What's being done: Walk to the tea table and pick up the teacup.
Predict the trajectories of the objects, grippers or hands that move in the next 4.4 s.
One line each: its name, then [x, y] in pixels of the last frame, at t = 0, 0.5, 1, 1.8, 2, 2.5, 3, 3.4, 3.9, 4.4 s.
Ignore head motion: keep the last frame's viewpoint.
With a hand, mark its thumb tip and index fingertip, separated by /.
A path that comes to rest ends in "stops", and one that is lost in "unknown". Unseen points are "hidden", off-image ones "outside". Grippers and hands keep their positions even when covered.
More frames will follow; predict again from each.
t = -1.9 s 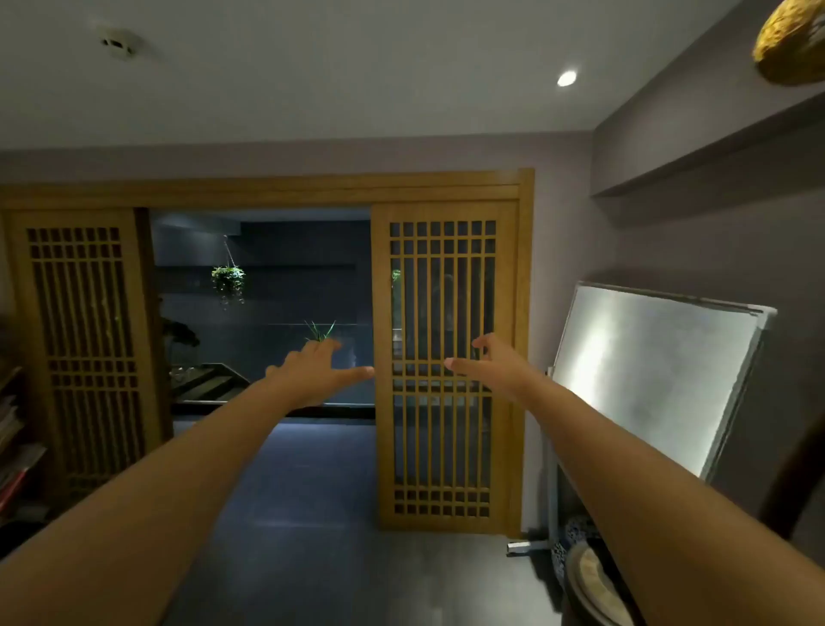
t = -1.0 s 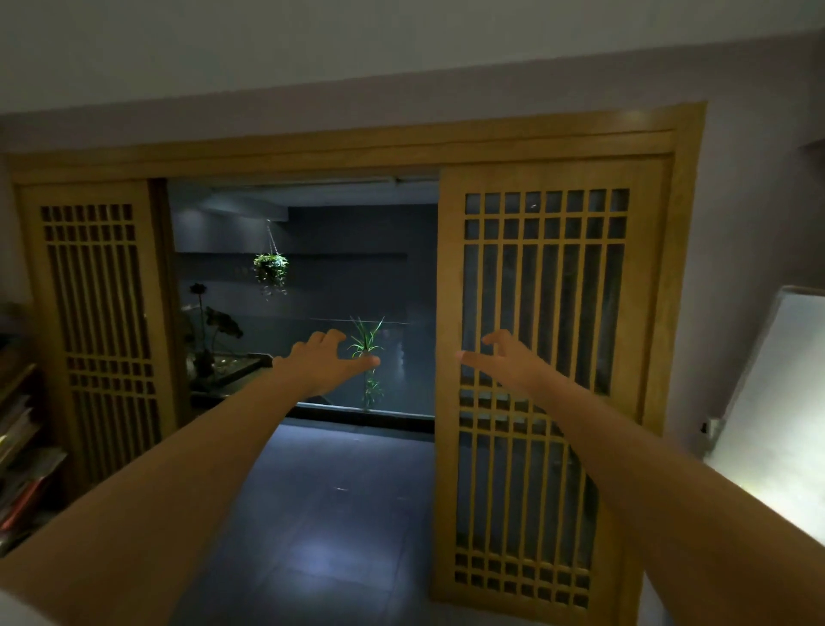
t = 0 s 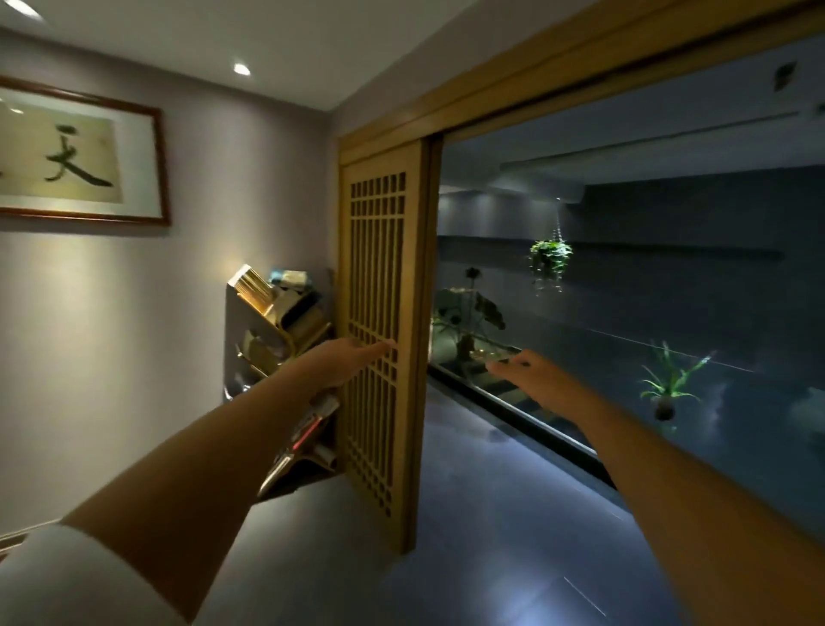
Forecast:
left hand: [393, 340]/[375, 357] [312, 280]/[300, 293] [249, 265]/[231, 281] [34, 265]/[4, 273] outside outside outside unknown
right hand: [487, 362]/[502, 374] [370, 280]/[377, 294] [294, 265]/[296, 277] [92, 259]/[94, 275] [21, 267]/[27, 284] outside outside outside unknown

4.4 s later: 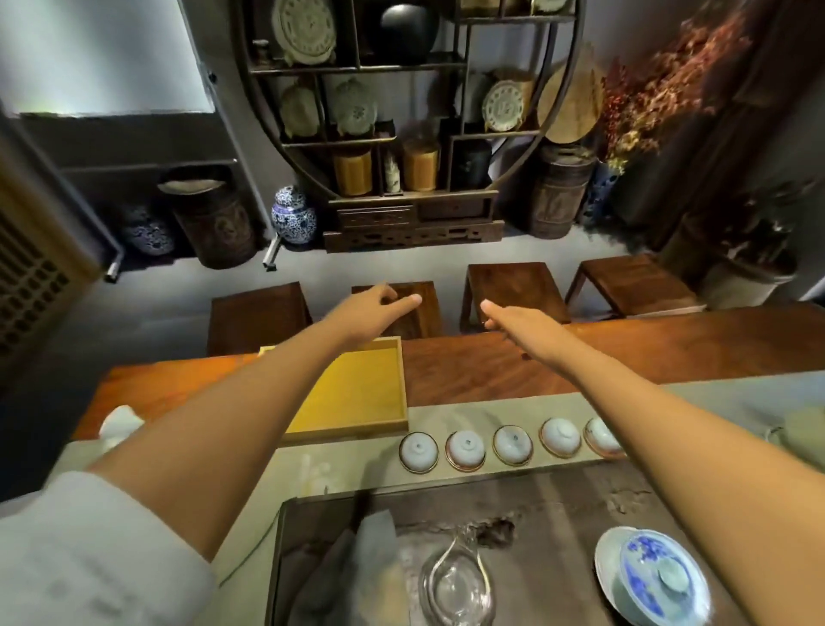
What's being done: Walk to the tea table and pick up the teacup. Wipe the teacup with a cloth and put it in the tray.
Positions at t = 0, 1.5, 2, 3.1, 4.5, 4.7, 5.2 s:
small white porcelain teacup: [418, 450] [412, 451] [418, 453] [417, 441] [364, 448] [358, 452] [366, 407]
gray tea cloth: [355, 577] [355, 577] [355, 577] [355, 577] [339, 602] [338, 600] [419, 451]
left hand: [419, 296]/[396, 298] [398, 463]/[395, 452] [402, 439]/[399, 446] [405, 441]/[409, 444] [359, 441]/[361, 441] [351, 446]/[355, 443] [354, 403]/[362, 400]
right hand: [483, 297]/[480, 324] [410, 465]/[408, 426] [411, 470]/[415, 432] [409, 456]/[419, 424] [358, 571]/[348, 516] [356, 570]/[362, 548] [434, 444]/[435, 423]

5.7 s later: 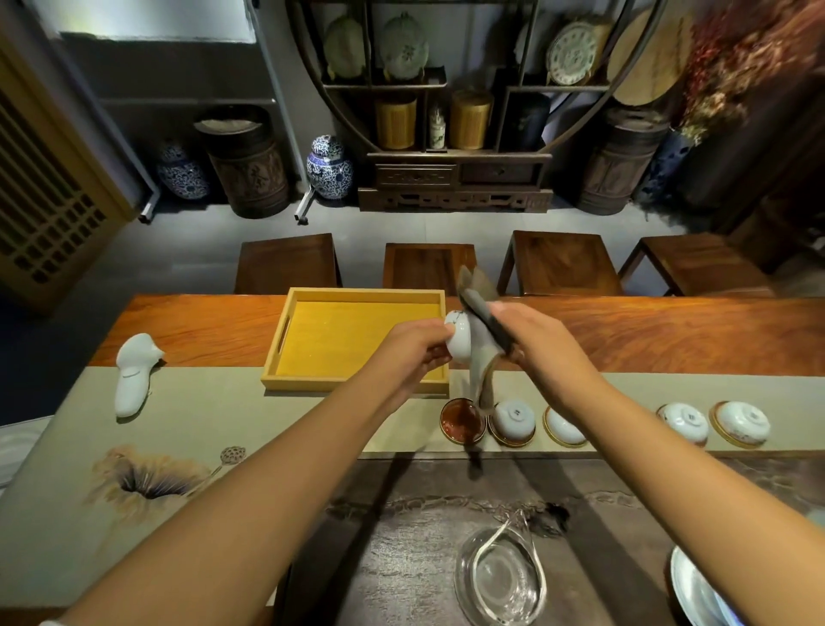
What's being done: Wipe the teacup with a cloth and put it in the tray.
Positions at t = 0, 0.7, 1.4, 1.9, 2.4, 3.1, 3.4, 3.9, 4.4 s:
small white porcelain teacup: [459, 336] [478, 341] [487, 356] [515, 352] [482, 321] [342, 291] [320, 295] [310, 303] [311, 301]
gray tea cloth: [481, 333] [513, 354] [496, 332] [525, 340] [512, 346] [447, 306] [440, 306] stops
left hand: [451, 328]/[460, 325] [466, 331]/[476, 327] [477, 344]/[491, 342] [502, 339]/[517, 337] [463, 318]/[473, 315] [348, 303]/[350, 310] [329, 312]/[334, 312] [318, 325]/[325, 320] [326, 320]/[325, 307]
right hand: [489, 309]/[473, 311] [505, 332]/[499, 332] [509, 322]/[497, 313] [543, 302]/[527, 317] [526, 302]/[513, 321] [432, 262]/[441, 274] [426, 266]/[435, 278] [424, 274]/[430, 284] [430, 270]/[436, 279]

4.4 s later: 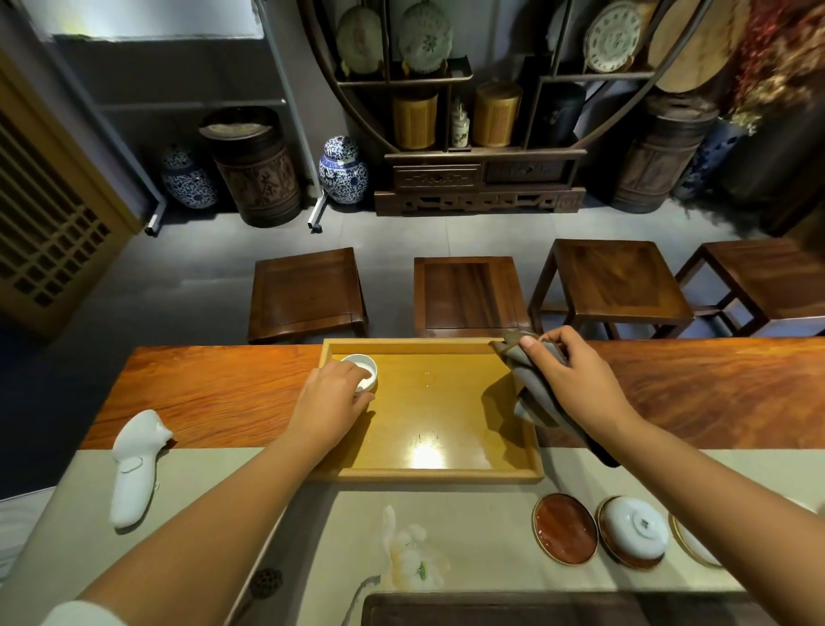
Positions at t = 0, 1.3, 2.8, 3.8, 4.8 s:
small white porcelain teacup: [634, 528] [636, 528] [666, 489] [716, 448] [745, 438]
gray tea cloth: [538, 386] [787, 453] [776, 453] [775, 473] [812, 460]
left hand: [375, 388]/[371, 368] [656, 563]/[611, 480] [689, 540]/[653, 463] [751, 494]/[705, 417] [799, 485]/[717, 403]
right hand: [527, 337]/[529, 345] [766, 389]/[758, 398] [762, 387]/[749, 401] [739, 422]/[728, 416] [756, 388]/[730, 387]

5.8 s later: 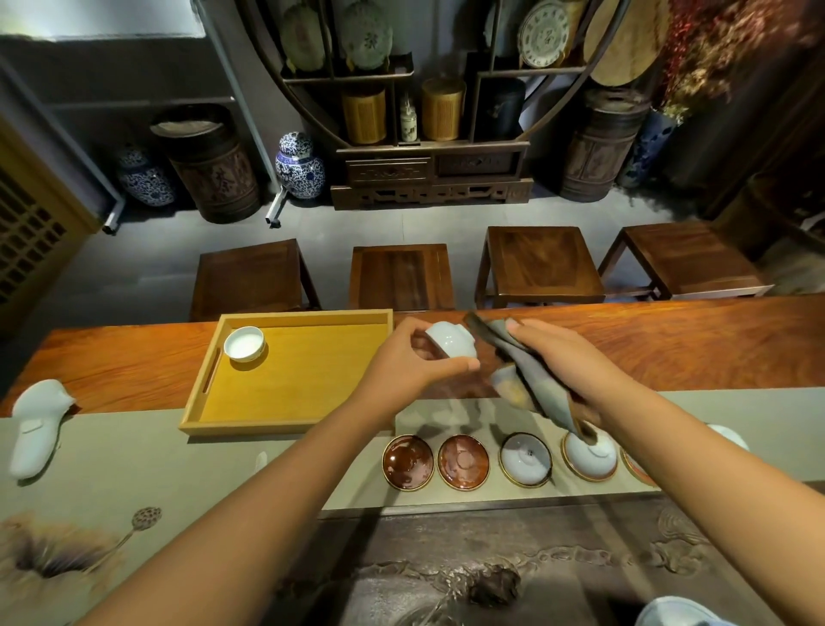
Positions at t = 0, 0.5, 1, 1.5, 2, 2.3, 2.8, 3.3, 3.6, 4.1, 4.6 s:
small white porcelain teacup: [451, 342] [437, 338] [383, 345] [327, 346] [314, 339] [311, 336] [310, 333] [303, 337] stops
gray tea cloth: [528, 376] [481, 369] [448, 367] [434, 359] [444, 366] [448, 366] [447, 363] [514, 365] [580, 385] [615, 409] [615, 413]
left hand: [480, 363]/[444, 333] [450, 345]/[446, 333] [392, 351]/[386, 324] [345, 367]/[323, 325] [322, 358]/[310, 320] [316, 357]/[307, 319] [326, 348]/[310, 302] [404, 345]/[392, 307] [492, 416]/[484, 373] [528, 492]/[517, 428] [535, 492]/[521, 434]
right hand: [503, 323]/[489, 339] [460, 323]/[444, 324] [429, 331]/[418, 333] [418, 324]/[409, 330] [431, 333]/[422, 334] [435, 334]/[426, 336] [435, 330]/[427, 329] [501, 325]/[491, 324] [562, 342]/[550, 343] [595, 365]/[583, 367] [594, 368]/[582, 369]

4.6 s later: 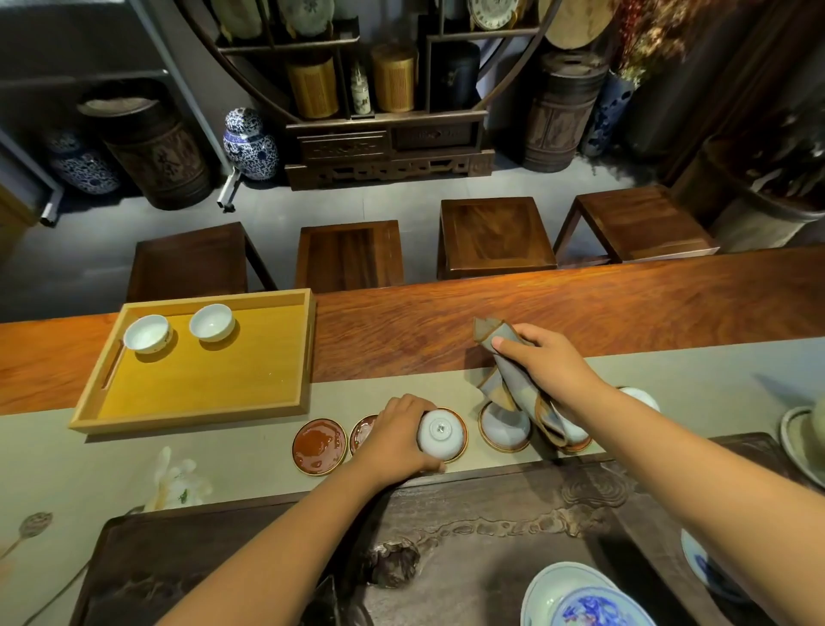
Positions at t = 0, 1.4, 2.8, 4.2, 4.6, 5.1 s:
small white porcelain teacup: [440, 434] [428, 354] [358, 336] [365, 329] [311, 326] [270, 311]
gray tea cloth: [514, 382] [477, 376] [442, 356] [394, 292] [405, 313] [385, 297]
left hand: [447, 467]/[437, 409] [452, 385]/[429, 329] [381, 363]/[357, 317] [393, 348]/[366, 313] [336, 343]/[306, 314] [293, 329]/[267, 293]
right hand: [493, 338]/[485, 339] [449, 334]/[441, 334] [413, 308]/[402, 302] [380, 299]/[391, 296] [392, 311]/[406, 323] [372, 296]/[382, 309]

